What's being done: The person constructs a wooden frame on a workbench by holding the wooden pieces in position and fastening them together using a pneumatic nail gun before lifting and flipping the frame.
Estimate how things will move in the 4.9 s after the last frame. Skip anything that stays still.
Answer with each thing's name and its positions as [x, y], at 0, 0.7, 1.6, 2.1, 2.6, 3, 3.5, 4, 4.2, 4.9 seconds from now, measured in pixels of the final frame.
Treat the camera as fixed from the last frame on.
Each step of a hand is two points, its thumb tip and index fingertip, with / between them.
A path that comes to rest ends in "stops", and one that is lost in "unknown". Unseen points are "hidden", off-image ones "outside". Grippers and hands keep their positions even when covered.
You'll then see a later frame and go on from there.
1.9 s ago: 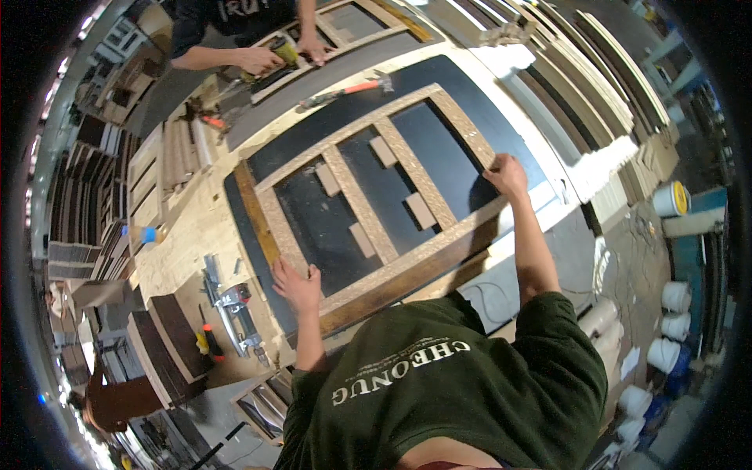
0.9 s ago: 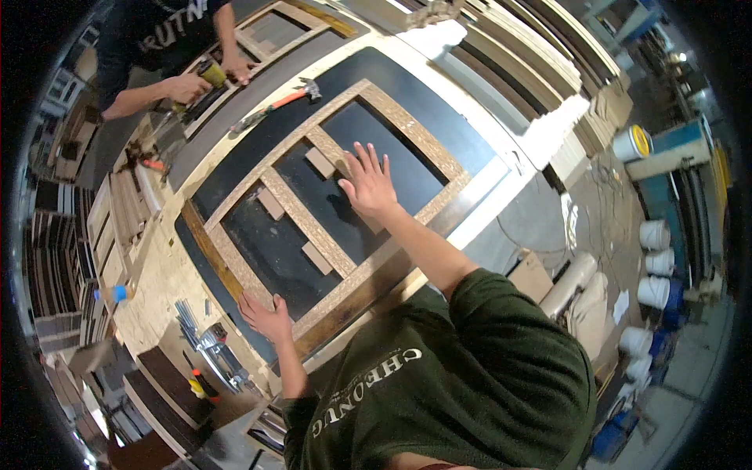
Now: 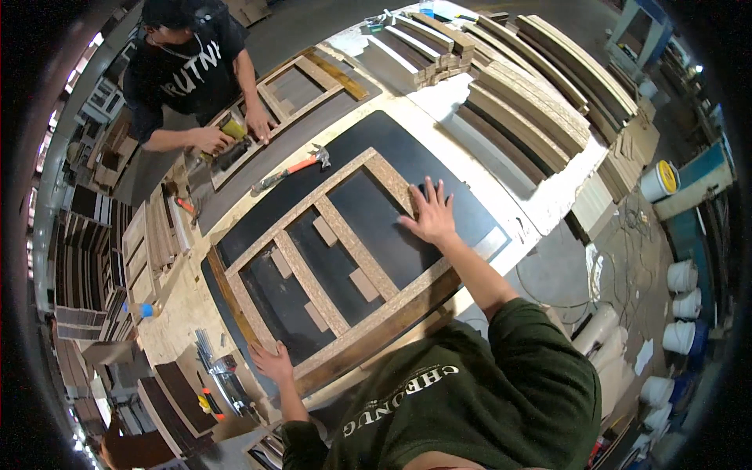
gray pneumatic nail gun: [228, 383] [228, 383] [228, 383] [228, 383] [225, 386] [227, 377] [259, 403] [281, 399] stops
left hand: [277, 342]/[250, 341] [350, 443]/[260, 314] outside/[170, 458] outside [217, 377]/[204, 374] [237, 385]/[219, 383] [263, 411]/[261, 404] [282, 411]/[266, 397] stops
right hand: [407, 205]/[418, 177] [410, 212]/[416, 183] [417, 195]/[421, 176] [425, 201]/[428, 181] [422, 196]/[427, 176] [332, 308]/[312, 272] [313, 372]/[287, 351] stops

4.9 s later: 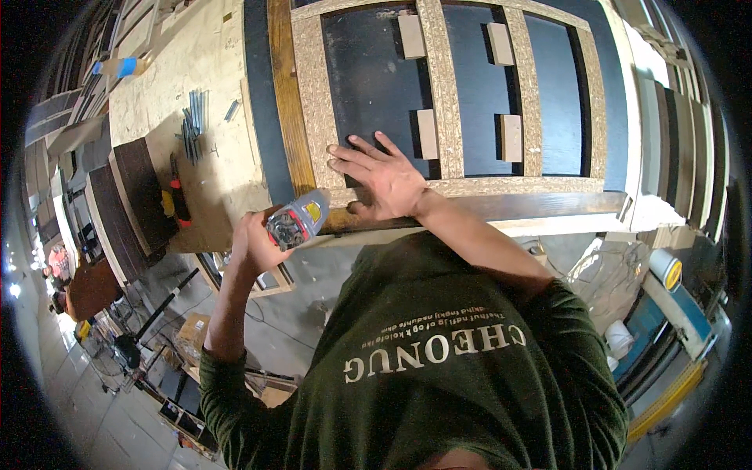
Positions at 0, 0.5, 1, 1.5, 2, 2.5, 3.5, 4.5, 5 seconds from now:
gray pneumatic nail gun: [296, 221] [300, 219] [311, 210] [287, 223] [310, 225] [380, 197] [409, 193] [405, 189] [402, 190]
left hand: [292, 246]/[275, 212] [298, 245]/[278, 212] [318, 239]/[295, 207] [299, 236]/[287, 222] [323, 240]/[305, 223] [380, 222]/[363, 196] [407, 216]/[381, 193] [395, 210]/[382, 184] [391, 210]/[376, 180]
right hand: [359, 203]/[338, 161] [360, 203]/[337, 162] [356, 207]/[338, 158] [384, 195]/[369, 150] [428, 187]/[423, 142] [455, 194]/[445, 132] [457, 194]/[445, 139] [554, 135]/[572, 102] [575, 130]/[595, 103]

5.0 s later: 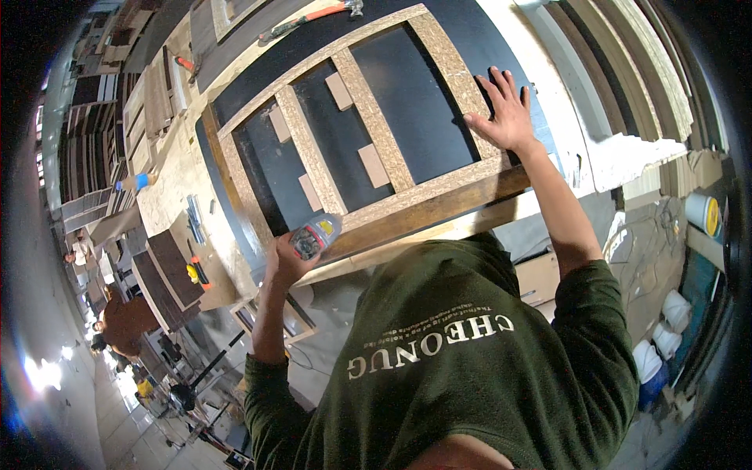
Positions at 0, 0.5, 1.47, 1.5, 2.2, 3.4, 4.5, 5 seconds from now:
gray pneumatic nail gun: [315, 236] [341, 225] [361, 214] [361, 215] [367, 212] [436, 167] [454, 168] [403, 198]
left hand: [316, 253]/[301, 233] [346, 241]/[328, 229] [365, 233]/[349, 213] [364, 231]/[348, 211] [372, 233]/[358, 207] [442, 188]/[432, 170] [461, 188]/[449, 171] [416, 218]/[401, 200]
right hand: [467, 117]/[483, 76] [473, 114]/[475, 68] [472, 115]/[471, 62] [473, 115]/[471, 61] unknown

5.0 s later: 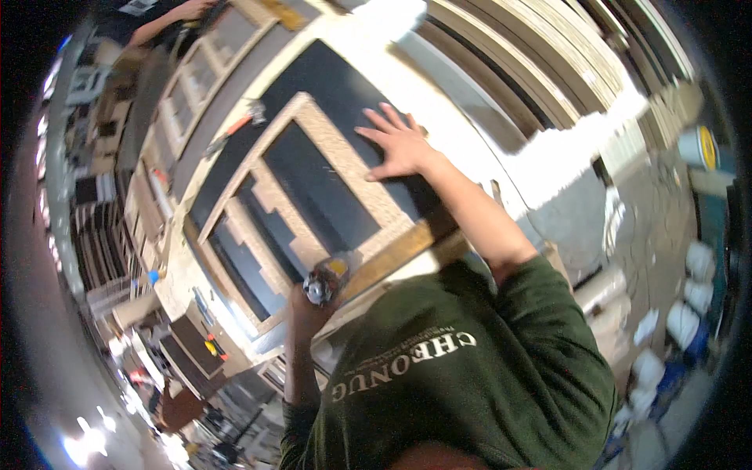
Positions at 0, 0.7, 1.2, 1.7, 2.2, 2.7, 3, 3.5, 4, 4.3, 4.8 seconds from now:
gray pneumatic nail gun: [327, 280] [184, 308] [191, 259] [196, 255] [198, 253] [198, 249] [195, 249] [206, 211] [209, 211] [209, 209] [210, 204]
left hand: [339, 293]/[327, 280] [185, 317]/[180, 312] [197, 268]/[193, 259] [200, 264]/[197, 259] [201, 260]/[199, 257] [202, 258]/[199, 253] [202, 257]/[196, 247] [210, 223]/[207, 217] [214, 223]/[208, 218] [213, 220]/[209, 214] [214, 213]/[212, 207]
right hand: [372, 179]/[362, 130] [314, 114]/[313, 88] [316, 107]/[319, 90] [313, 108]/[318, 90] [313, 108]/[317, 91] [314, 109]/[317, 91] [311, 114]/[316, 93] [308, 115]/[314, 93] stops

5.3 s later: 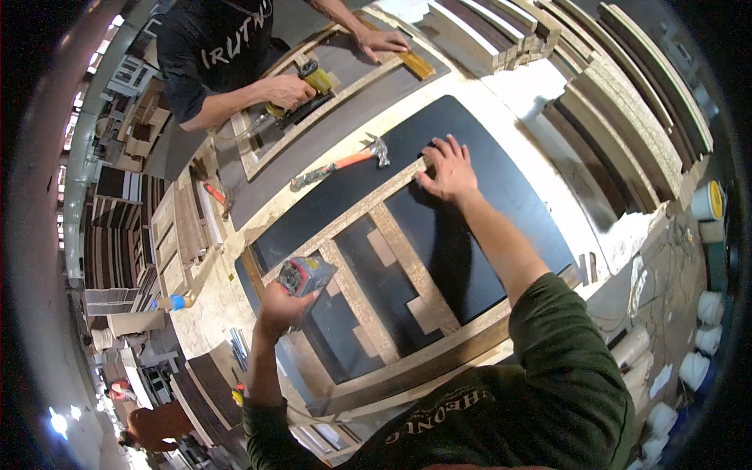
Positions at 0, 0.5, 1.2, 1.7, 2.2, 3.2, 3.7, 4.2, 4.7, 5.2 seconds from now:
gray pneumatic nail gun: [305, 277] [331, 259] [334, 219] [337, 216] [341, 213] [350, 219] [344, 208] [352, 201] stops
left hand: [317, 293]/[310, 280] [348, 276]/[338, 262] [343, 233]/[331, 224] [344, 230]/[334, 219] [346, 227]/[340, 215] [358, 229]/[348, 224] [352, 222]/[338, 216] [362, 215]/[341, 214] stops
right hand: [420, 174]/[427, 149] [441, 173]/[432, 141] [446, 172]/[439, 144] [446, 173]/[438, 144] [446, 175]/[438, 148] [439, 181]/[435, 149] [451, 151]/[445, 146] [461, 147]/[458, 148] stops

